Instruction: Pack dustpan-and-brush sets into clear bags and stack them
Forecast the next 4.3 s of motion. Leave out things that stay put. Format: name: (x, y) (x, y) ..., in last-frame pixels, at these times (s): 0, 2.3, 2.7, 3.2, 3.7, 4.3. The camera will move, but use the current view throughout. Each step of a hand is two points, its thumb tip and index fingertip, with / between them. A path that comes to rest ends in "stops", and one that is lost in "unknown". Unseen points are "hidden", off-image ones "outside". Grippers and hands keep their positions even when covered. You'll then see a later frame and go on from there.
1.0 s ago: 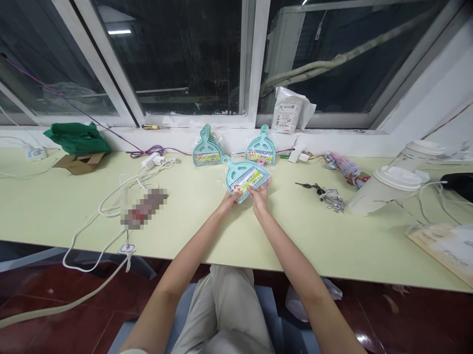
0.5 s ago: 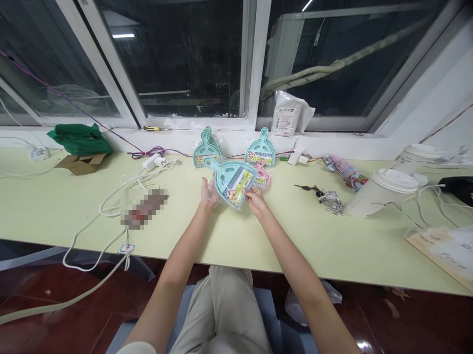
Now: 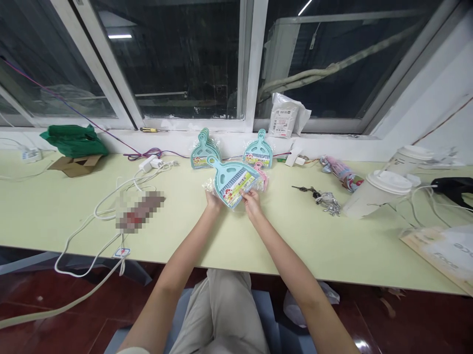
bagged teal dustpan-and-brush set: (234, 182) (235, 183) (233, 183) (206, 169) (203, 154) (199, 154)
right hand: (240, 191)/(243, 187) (251, 189)/(254, 180) (248, 189)/(252, 182) (219, 179)/(222, 177) (215, 163)/(221, 152) (213, 162)/(219, 151)

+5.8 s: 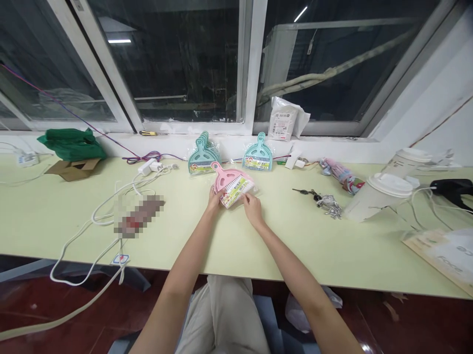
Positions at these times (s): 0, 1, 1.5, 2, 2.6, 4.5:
pink dustpan-and-brush set: (232, 185) (258, 185) (246, 188) (248, 192) (253, 192) (249, 203)
yellow-green printed label card: (235, 191) (260, 188) (250, 192) (261, 192) (278, 191) (278, 191)
clear plastic bag: (232, 186) (176, 185) stops
left hand: (227, 187)/(223, 180) (163, 180)/(152, 188) (241, 183)/(240, 181) (235, 186)/(236, 183) (242, 189)/(246, 182) unknown
right hand: (242, 194)/(240, 198) (262, 191)/(267, 188) (253, 192)/(256, 191) unknown

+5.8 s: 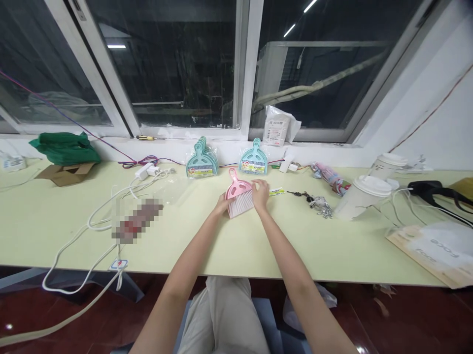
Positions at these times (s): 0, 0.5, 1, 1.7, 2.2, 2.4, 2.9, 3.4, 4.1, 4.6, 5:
pink dustpan-and-brush set: (239, 195) (225, 190) (230, 191) (231, 193) (231, 199) (231, 201) (228, 201) (225, 199) (224, 194) (232, 188) (232, 187)
yellow-green printed label card: (277, 192) (256, 184) (234, 196) (238, 194) (236, 199) (237, 200) (235, 201) (231, 199) (232, 195) (238, 192) (238, 192)
clear plastic bag: (174, 190) (174, 190) (174, 190) (177, 193) (192, 192) (192, 192) (191, 195) (201, 190) (209, 186) (225, 185) (228, 186)
left hand: (237, 197)/(235, 191) (222, 188)/(221, 186) (231, 199)/(225, 188) (174, 202)/(181, 196) (200, 201)/(202, 195) (198, 200)/(200, 200) (201, 200)/(200, 199) (203, 193)/(203, 194) (206, 187)/(205, 184) (217, 196)/(216, 185) (226, 198)/(227, 195)
right hand: (255, 185)/(255, 182) (253, 189)/(253, 184) (236, 197)/(242, 187) (240, 197)/(244, 193) (240, 201)/(242, 195) (241, 201)/(243, 196) (238, 202)/(240, 196) (234, 201)/(237, 196) (234, 199)/(235, 195) (238, 195)/(242, 192) (237, 194)/(242, 191)

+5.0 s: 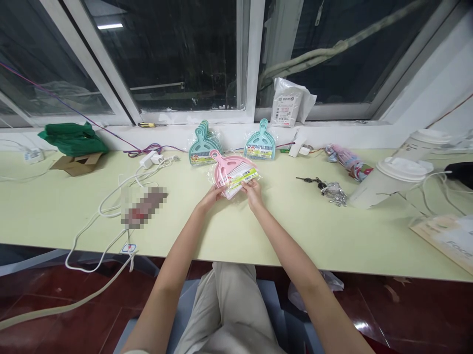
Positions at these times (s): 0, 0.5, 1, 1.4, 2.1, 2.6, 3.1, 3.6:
pink dustpan-and-brush set: (234, 174) (235, 172) (227, 176) (226, 179) (234, 180) (208, 165) (199, 149) (199, 150)
yellow-green printed label card: (239, 179) (241, 177) (232, 181) (230, 184) (236, 187) (210, 175) (201, 160) (200, 159)
clear plastic bag: (230, 173) (233, 174) (228, 178) (227, 180) (234, 181) (208, 166) (199, 150) (199, 150)
left hand: (228, 186)/(229, 182) (235, 189)/(237, 184) (220, 182)/(221, 179) (218, 184)/(222, 184) (223, 185)/(225, 183) (201, 177)/(199, 177) (194, 161)/(184, 151) (191, 155)/(182, 150)
right hand: (240, 181)/(245, 178) (243, 180)/(247, 175) (246, 180)/(247, 183) (247, 183)/(245, 181) (246, 184)/(249, 177) (223, 175)/(225, 171) (212, 159)/(217, 146) (212, 153)/(220, 143)

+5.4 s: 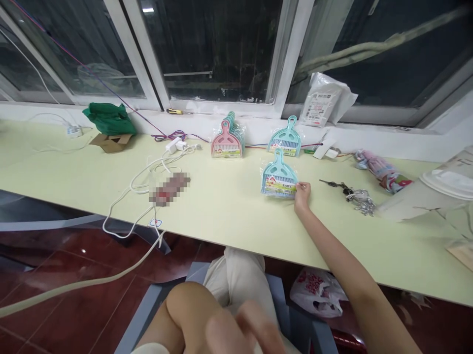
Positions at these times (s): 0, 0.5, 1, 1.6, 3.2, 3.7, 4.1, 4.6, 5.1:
light blue dustpan: (279, 178) (269, 176) (273, 174) (265, 179) (271, 177) (272, 174) (274, 173) (276, 173) (278, 179)
light blue hand brush: (279, 179) (270, 177) (273, 175) (265, 180) (271, 177) (272, 174) (274, 175) (275, 176) (276, 183)
yellow-green printed label card: (279, 186) (270, 184) (273, 183) (266, 187) (277, 179) (279, 177) (282, 180) (323, 181) (323, 181)
clear plastic bag: (278, 179) (269, 177) (272, 175) (265, 180) hidden (196, 166) stops
right hand: (297, 184)/(300, 185) (289, 180)/(291, 182) (294, 180)/(296, 182) (284, 179)/(287, 173) (283, 181)/(286, 177) (286, 179)/(288, 175) (287, 181)/(289, 182) (277, 177)/(277, 172) (281, 175)/(284, 177)

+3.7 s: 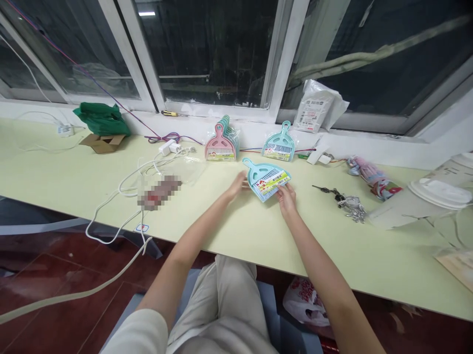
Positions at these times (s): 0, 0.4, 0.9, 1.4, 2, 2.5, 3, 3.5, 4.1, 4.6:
light blue dustpan: (265, 179) (266, 179) (267, 179) (269, 185) (242, 162) (240, 189) (259, 199) (266, 201) (260, 189) (247, 175)
light blue hand brush: (265, 179) (265, 180) (267, 181) (267, 188) (275, 195) (282, 201) (263, 200) (269, 202) (260, 192) (248, 176)
yellow-green printed label card: (271, 183) (275, 185) (315, 188) (315, 188) (315, 188) (315, 188) (315, 188) (315, 188) (315, 188) (283, 184)
right hand: (278, 185)/(280, 181) (279, 187)/(282, 188) (268, 183)/(269, 178) (272, 181)/(275, 184) (277, 182)/(281, 187) (279, 192)/(286, 190) (262, 189)/(265, 189) (259, 190)/(263, 191) (261, 177)/(261, 176) (280, 185)/(279, 183)

